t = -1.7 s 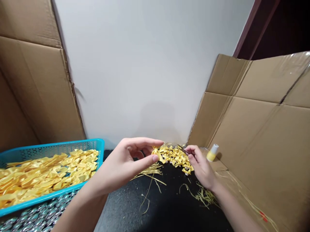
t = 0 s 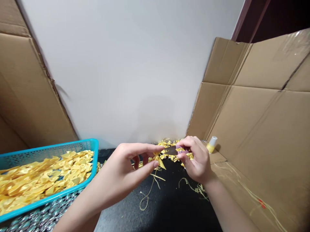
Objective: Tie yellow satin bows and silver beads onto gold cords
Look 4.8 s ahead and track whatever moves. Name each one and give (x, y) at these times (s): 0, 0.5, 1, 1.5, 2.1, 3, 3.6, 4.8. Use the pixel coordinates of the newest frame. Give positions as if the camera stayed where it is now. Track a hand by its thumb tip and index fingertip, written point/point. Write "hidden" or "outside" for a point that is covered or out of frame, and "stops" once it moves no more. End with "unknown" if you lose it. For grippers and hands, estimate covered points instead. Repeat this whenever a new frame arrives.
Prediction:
yellow satin bow: (158, 159) (156, 154) (145, 142) (147, 149) (159, 157) (159, 157) (160, 158) (162, 159)
pink thread snips: (176, 151) (175, 138) (164, 160) (172, 145) (173, 157) stops
gold cord: (147, 195) (148, 196) (144, 193) (145, 195) (154, 194) stops
left hand: (160, 163)/(163, 152) (157, 157)/(161, 145) (147, 146)/(152, 134) (148, 153)/(155, 138) (161, 161)/(168, 147) (163, 161)/(170, 146) (163, 161)/(170, 147) (160, 159)/(165, 144)
right hand: (179, 154)/(177, 149) (173, 141)/(173, 140) (160, 161)/(163, 162) (171, 150)/(170, 147) (175, 164)/(173, 154) (173, 161)/(172, 154) (175, 162)/(172, 155) (176, 159)/(175, 156)

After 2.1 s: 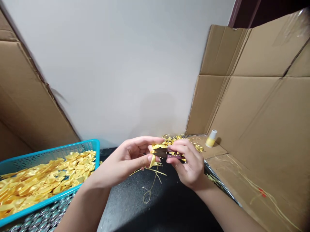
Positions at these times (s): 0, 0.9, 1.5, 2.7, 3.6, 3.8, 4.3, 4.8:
yellow satin bow: (155, 153) (155, 154) (155, 154) (159, 155) (157, 154) (157, 154) (128, 135) (129, 133)
pink thread snips: (168, 153) (168, 152) (168, 153) (169, 151) (169, 151) (169, 151) (175, 145) (163, 161)
gold cord: (150, 189) (151, 189) (151, 189) (151, 190) (152, 190) (153, 190) (146, 161) (137, 158)
left hand: (157, 157)/(164, 143) (158, 157)/(165, 143) (159, 158)/(166, 143) (157, 155)/(162, 141) (157, 156)/(161, 142) (157, 156)/(161, 143) (128, 136)/(137, 126) (135, 134)/(135, 125)
right hand: (171, 160)/(168, 150) (170, 157)/(168, 150) (171, 158)/(168, 151) (172, 155)/(172, 152) (173, 155)/(170, 152) (173, 155)/(171, 153) (169, 149)/(171, 149) (160, 163)/(162, 163)

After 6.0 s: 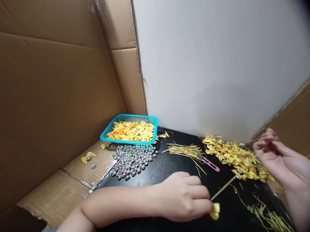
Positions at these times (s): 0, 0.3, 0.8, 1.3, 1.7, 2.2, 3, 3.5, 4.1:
yellow satin bow: (215, 210) (180, 198) (168, 188) (168, 188) (168, 188) (168, 188) (168, 188) (168, 188) (190, 189)
gold cord: (227, 185) (208, 175) (204, 188) (209, 194) (200, 192) (197, 191) (205, 193) (207, 193) (212, 183)
silver bead: hidden hidden (151, 160) (166, 159) (184, 159) (184, 159) (188, 164) (206, 180) hidden
sewing needle: hidden hidden hidden hidden (188, 164) (189, 165) hidden hidden (222, 143)
left hand: (211, 210)/(211, 207) (177, 198)/(181, 198) (158, 162)/(159, 162) (167, 153)/(167, 153) (184, 159)/(186, 161) (185, 160)/(185, 162) (189, 168)/(191, 163) (192, 154)/(198, 155) (203, 203)/(205, 183)
right hand: (265, 139)/(269, 132) (260, 137)/(272, 126) (229, 147)/(228, 149) (195, 162)/(193, 166) (195, 169)/(189, 174) (196, 170)/(191, 176) (187, 170)/(185, 173) (200, 161)/(195, 153) (219, 152)/(216, 149)

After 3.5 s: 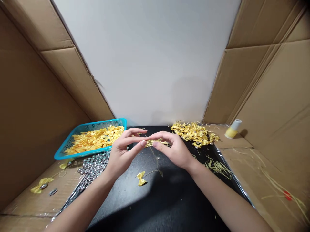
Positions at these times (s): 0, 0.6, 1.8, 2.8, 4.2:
yellow satin bow: (141, 179) (161, 172) (163, 169) (169, 162) (157, 153)
gold cord: (158, 168) (168, 159) (176, 148) (175, 124) (174, 160)
silver bead: (157, 158) hidden (166, 172) hidden hidden
sewing needle: hidden (160, 125) (197, 99) (175, 55) hidden
left hand: (145, 142)/(150, 141) (171, 178)/(171, 162) (161, 173)/(165, 170) (173, 168)/(178, 160) (157, 152)/(158, 152)
right hand: (151, 145)/(147, 140) (159, 133)/(158, 132) (191, 106)/(189, 107) (172, 64)/(172, 69) (183, 137)/(184, 143)

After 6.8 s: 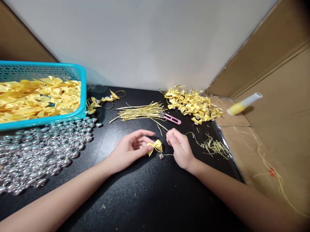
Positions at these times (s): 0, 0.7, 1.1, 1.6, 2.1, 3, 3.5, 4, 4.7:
gold cord: (169, 155) (187, 149) stops
left hand: (153, 148)/(155, 137) (152, 145)/(154, 141) (150, 149)/(150, 151) (150, 147)/(148, 151) (149, 146)/(147, 151) (150, 148)/(150, 150) (150, 145)/(149, 146) (150, 142)/(150, 140) (153, 146)/(153, 147)
right hand: (169, 134)/(168, 144) (160, 147)/(170, 152) (160, 145)/(166, 153) (162, 145)/(167, 152) (161, 144)/(168, 152) (161, 144)/(169, 151) stops

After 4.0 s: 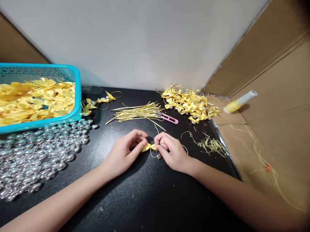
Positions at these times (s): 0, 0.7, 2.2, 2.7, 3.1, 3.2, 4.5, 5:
yellow satin bow: (149, 147) (151, 146) (145, 139) (145, 141) (145, 142) (145, 142) (145, 141) (146, 139)
pink thread snips: (168, 118) (168, 118) (157, 144) (156, 144) (155, 145) (156, 145) (156, 144) (158, 143)
gold cord: (186, 149) (186, 149) (149, 150) stops
left hand: (147, 142)/(147, 140) (150, 146)/(150, 147) (139, 147)/(139, 153) (139, 148)/(143, 152) (139, 148)/(142, 152) (139, 148)/(142, 152) (139, 147)/(143, 151) (139, 145)/(142, 151)
right hand: (158, 145)/(166, 152) (159, 145)/(168, 153) (163, 149)/(169, 156) (163, 149)/(169, 158) (162, 150)/(170, 157) (163, 149)/(171, 158) (163, 149)/(170, 158) (165, 147)/(172, 156)

